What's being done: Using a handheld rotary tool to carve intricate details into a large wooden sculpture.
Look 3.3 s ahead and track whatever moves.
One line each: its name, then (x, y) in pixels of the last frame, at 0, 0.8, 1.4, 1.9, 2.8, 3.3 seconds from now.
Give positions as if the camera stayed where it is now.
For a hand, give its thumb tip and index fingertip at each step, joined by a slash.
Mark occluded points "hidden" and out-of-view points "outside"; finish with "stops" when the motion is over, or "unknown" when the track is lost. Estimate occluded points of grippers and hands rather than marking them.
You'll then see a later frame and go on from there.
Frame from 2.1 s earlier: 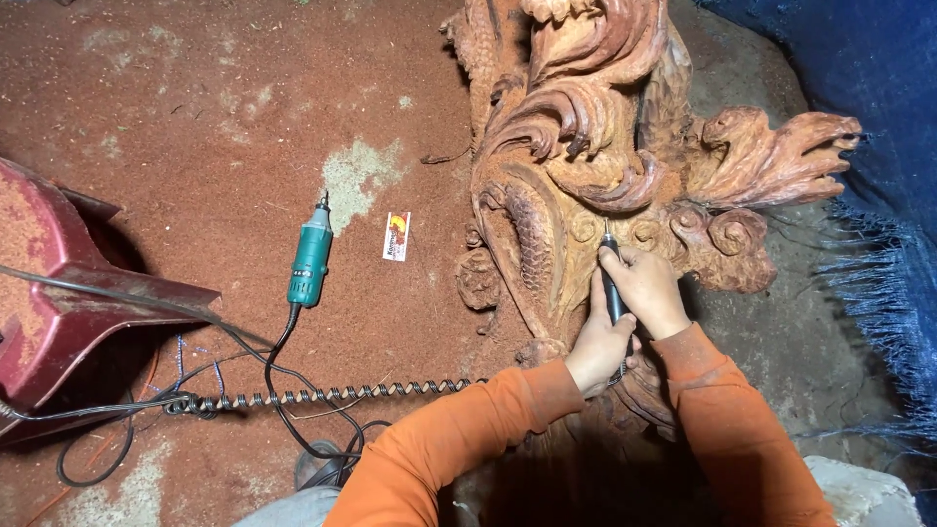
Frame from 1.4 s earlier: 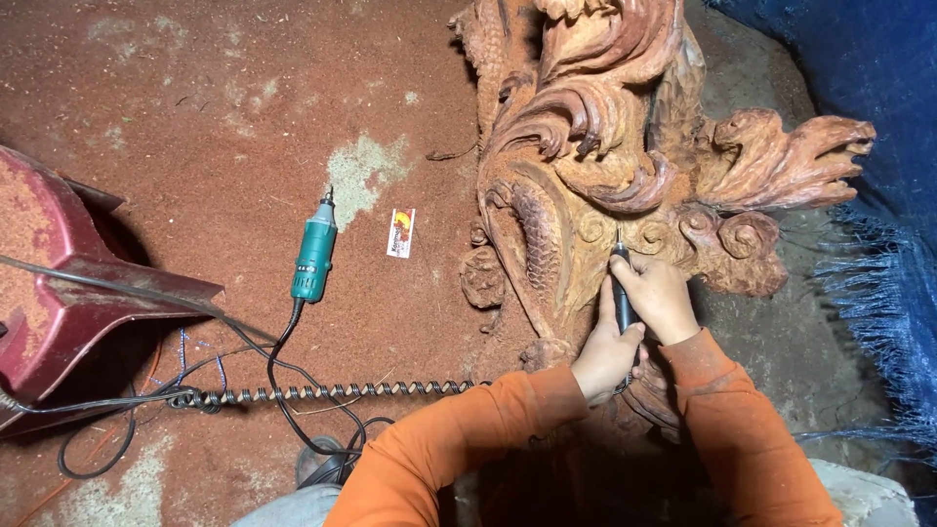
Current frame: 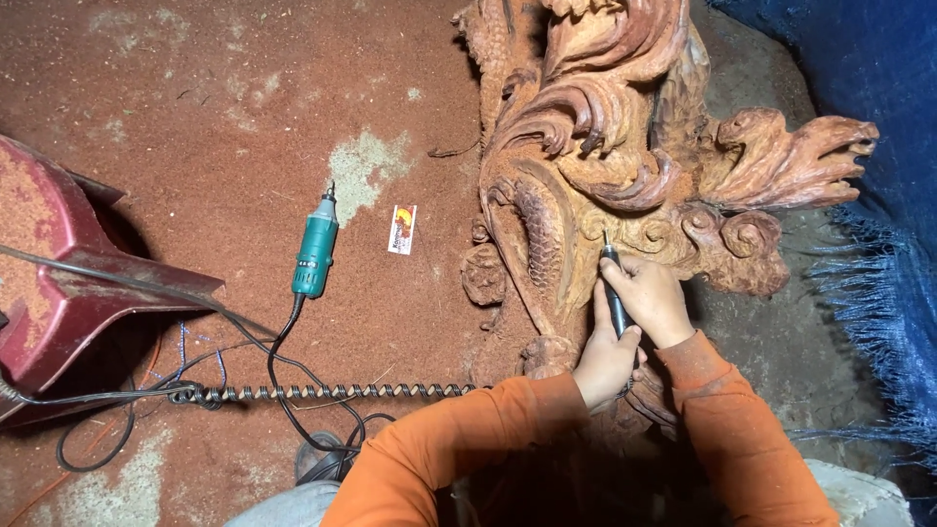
black handheld rotary carving tool: (615, 300) (609, 302) (659, 282) (661, 284) (642, 312) (622, 367)
left hand: (633, 329)/(595, 285) (629, 328)/(590, 284) (655, 305)/(662, 263) (661, 308)/(668, 263) (647, 343)/(637, 281) (614, 416)/(606, 340)
right hand: (597, 259)/(614, 292) (592, 265)/(610, 294) (674, 254)/(662, 277) (676, 255)/(662, 275) (644, 284)/(644, 309) (639, 361)/(620, 361)

